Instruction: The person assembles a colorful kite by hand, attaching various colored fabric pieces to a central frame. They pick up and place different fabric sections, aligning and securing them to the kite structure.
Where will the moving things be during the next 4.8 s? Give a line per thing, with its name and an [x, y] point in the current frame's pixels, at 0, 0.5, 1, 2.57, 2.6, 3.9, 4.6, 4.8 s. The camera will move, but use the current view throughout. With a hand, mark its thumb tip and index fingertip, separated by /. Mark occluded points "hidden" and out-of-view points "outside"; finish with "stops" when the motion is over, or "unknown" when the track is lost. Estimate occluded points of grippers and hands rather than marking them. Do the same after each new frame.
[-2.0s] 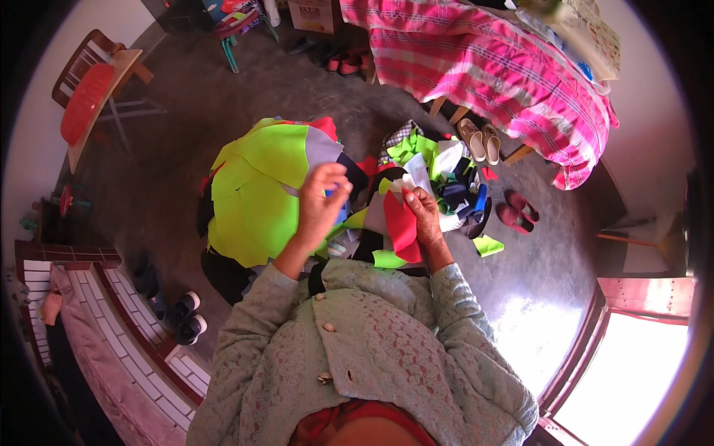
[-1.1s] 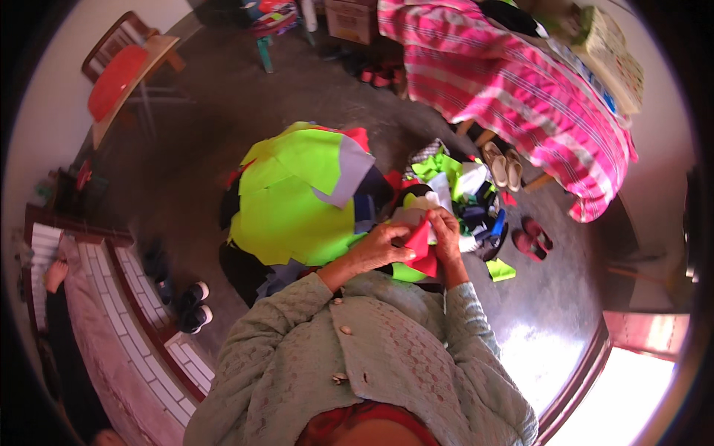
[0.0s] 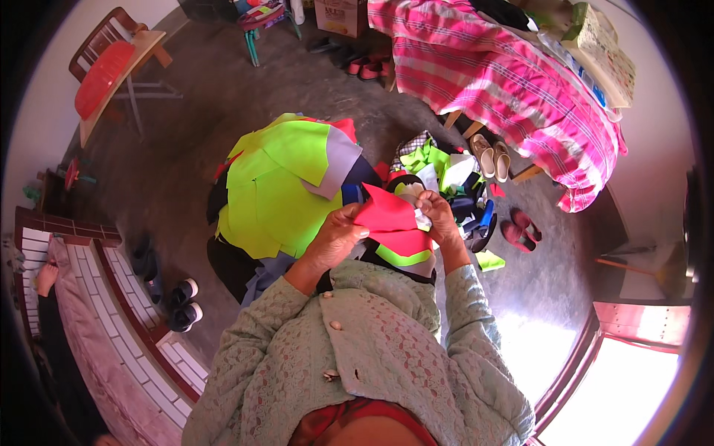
red fabric piece: [390, 220] [398, 253] [388, 258] [295, 190] [293, 187] [308, 178] [328, 184] [328, 184]
neon green fabric piece with thin tail: [402, 256] [379, 213] [397, 239] stops
left hand: [365, 230]/[372, 219] [368, 237]/[374, 232] [368, 242]/[372, 239] [271, 170]/[269, 154] [268, 165]/[267, 150] [326, 163]/[317, 138] [343, 179]/[334, 148] [346, 180]/[337, 148]
right hand: [419, 203]/[422, 199] [433, 201]/[433, 198] [455, 206]/[454, 202] [410, 220]/[424, 213] stops

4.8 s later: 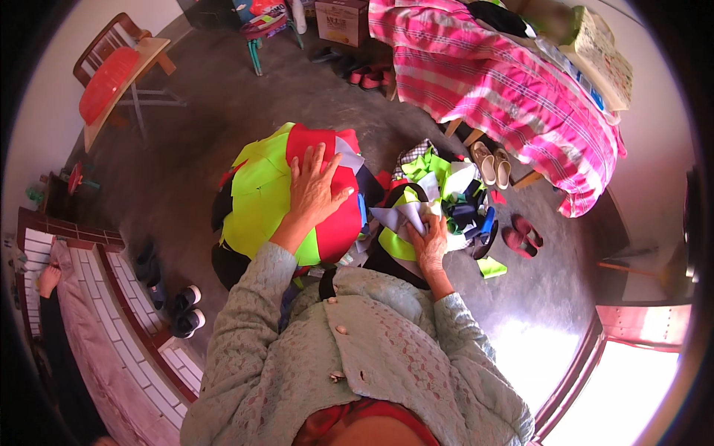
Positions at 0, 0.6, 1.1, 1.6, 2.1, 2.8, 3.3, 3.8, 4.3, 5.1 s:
grey fabric piece: [400, 216] [409, 219] [404, 215] [398, 220] [373, 198] [232, 147] [259, 153] [288, 185] [300, 192] [300, 192]
neon green fabric piece with thin tail: [396, 242] [398, 244] [393, 246] [404, 244] [405, 220] [397, 216] stops
left hand: [349, 189]/[340, 157] [393, 218]/[389, 211] [384, 199]/[380, 200] [388, 206]/[383, 204] [357, 173]/[352, 178] [222, 137]/[206, 111] [258, 150]/[237, 127] [270, 205]/[253, 180] [264, 198]/[243, 174] [376, 193]/[380, 172]
right hand: [409, 226]/[423, 220] [406, 229]/[423, 221] [406, 238]/[422, 222] [419, 234]/[427, 225] [422, 229]/[428, 223] stops

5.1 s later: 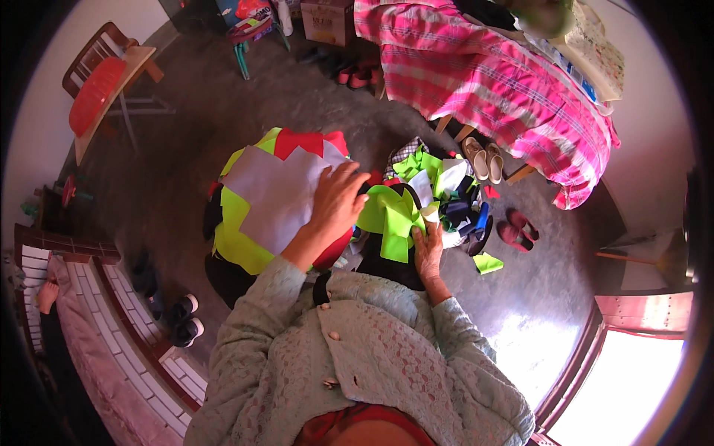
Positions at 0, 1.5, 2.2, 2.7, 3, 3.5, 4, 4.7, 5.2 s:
neon green fabric piece with thin tail: [390, 217] [253, 182] [246, 201] [241, 198] stops
neon green fabric piece: [430, 213] [413, 209] [414, 208] [417, 209] [428, 210] [403, 216] [385, 216] [381, 230] [373, 191]
small off-white cloth scrap: hidden [433, 212] [432, 212] [436, 213] [443, 210] [423, 217] [407, 231] [409, 226] [415, 228]
left hand: [364, 197]/[367, 175] [226, 192]/[223, 189] [224, 233]/[210, 226] [267, 197]/[249, 180] [275, 199]/[258, 179] [378, 247]/[372, 234] [374, 223]/[375, 213] [377, 226]/[383, 214] [363, 176]/[369, 162]
right hand: [415, 229]/[421, 218] [421, 227]/[422, 219] [422, 227]/[422, 217] [423, 227]/[423, 223] [436, 221]/[430, 219] [412, 234]/[412, 231] [412, 235]/[411, 226] [396, 247]/[401, 225] [424, 226]/[418, 219]

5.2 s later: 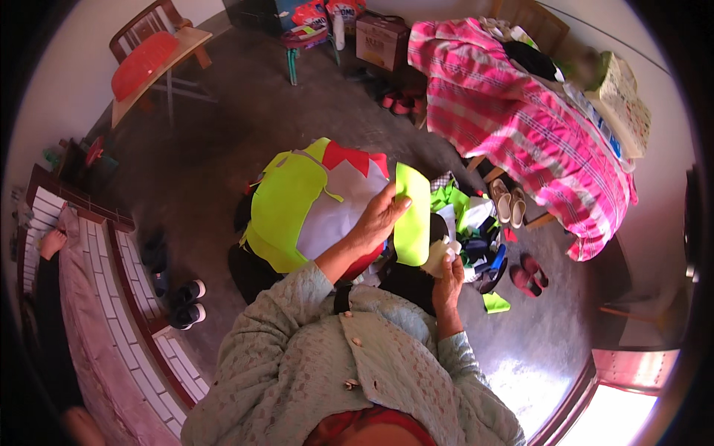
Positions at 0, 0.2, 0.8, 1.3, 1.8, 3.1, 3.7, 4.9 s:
neon green fabric piece: [412, 215] [381, 166] [328, 173] [323, 163] stops
small off-white cloth scrap: [440, 258] [434, 259] [433, 258] [434, 254] [390, 249] [360, 170] [364, 175] [364, 175]
left hand: [408, 199]/[414, 187] [362, 149]/[366, 139] [306, 168]/[289, 151] [319, 206]/[305, 187] [357, 244]/[362, 223] [328, 176]/[322, 162] [356, 191]/[354, 168] [354, 195]/[350, 171]
right hand: [448, 257]/[443, 250] [449, 257]/[444, 249] [446, 255]/[441, 252] [450, 251]/[443, 244] [416, 235]/[403, 230] [495, 254]/[487, 254] [457, 275]/[453, 276] [423, 273]/[430, 277]

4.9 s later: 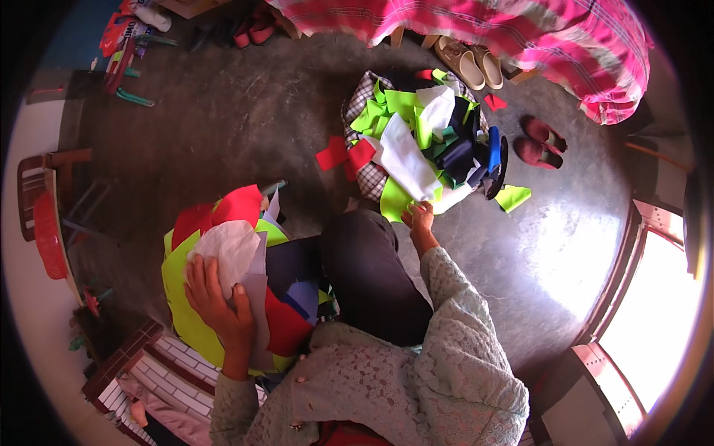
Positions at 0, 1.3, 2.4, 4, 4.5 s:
large white fabric piece: [406, 158] [441, 234] [342, 352] [239, 329] [245, 322]
small neon green fabric piece: [395, 201] [432, 285] [333, 403] [314, 326] [325, 334]
left hand: [239, 286]/[212, 260] [243, 269]/[204, 252] [290, 356]/[280, 328] [243, 352]/[233, 331] [254, 348]/[237, 337]
right hand: [409, 205]/[421, 202] [489, 241]/[479, 221] [358, 390]/[333, 357] [293, 303]/[289, 297] [331, 303]/[326, 290]

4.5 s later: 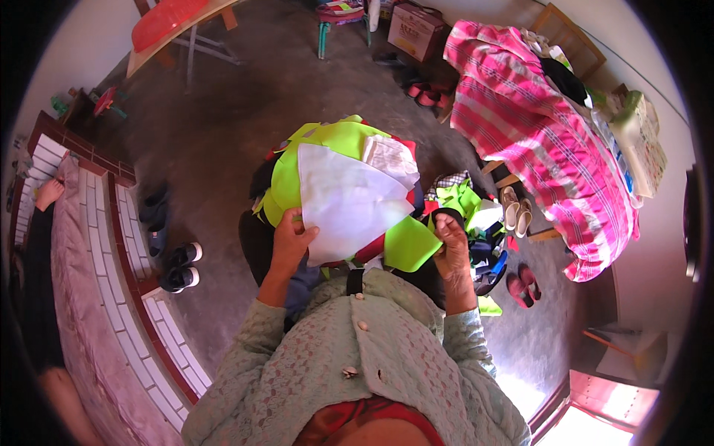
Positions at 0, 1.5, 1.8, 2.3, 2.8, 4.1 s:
small neon green fabric piece: [411, 244] [375, 175] [365, 118] [363, 145] [371, 168] [371, 168]
left hand: [317, 229]/[307, 213] [370, 158]/[371, 155] [350, 145]/[354, 140] [362, 159]/[366, 153] [369, 163]/[373, 147] [364, 161]/[367, 146]
right hand: [442, 220]/[438, 216] [406, 168]/[409, 161] [396, 156]/[395, 148] [384, 187]/[381, 174] [384, 212]/[386, 196] [435, 277]/[427, 278]

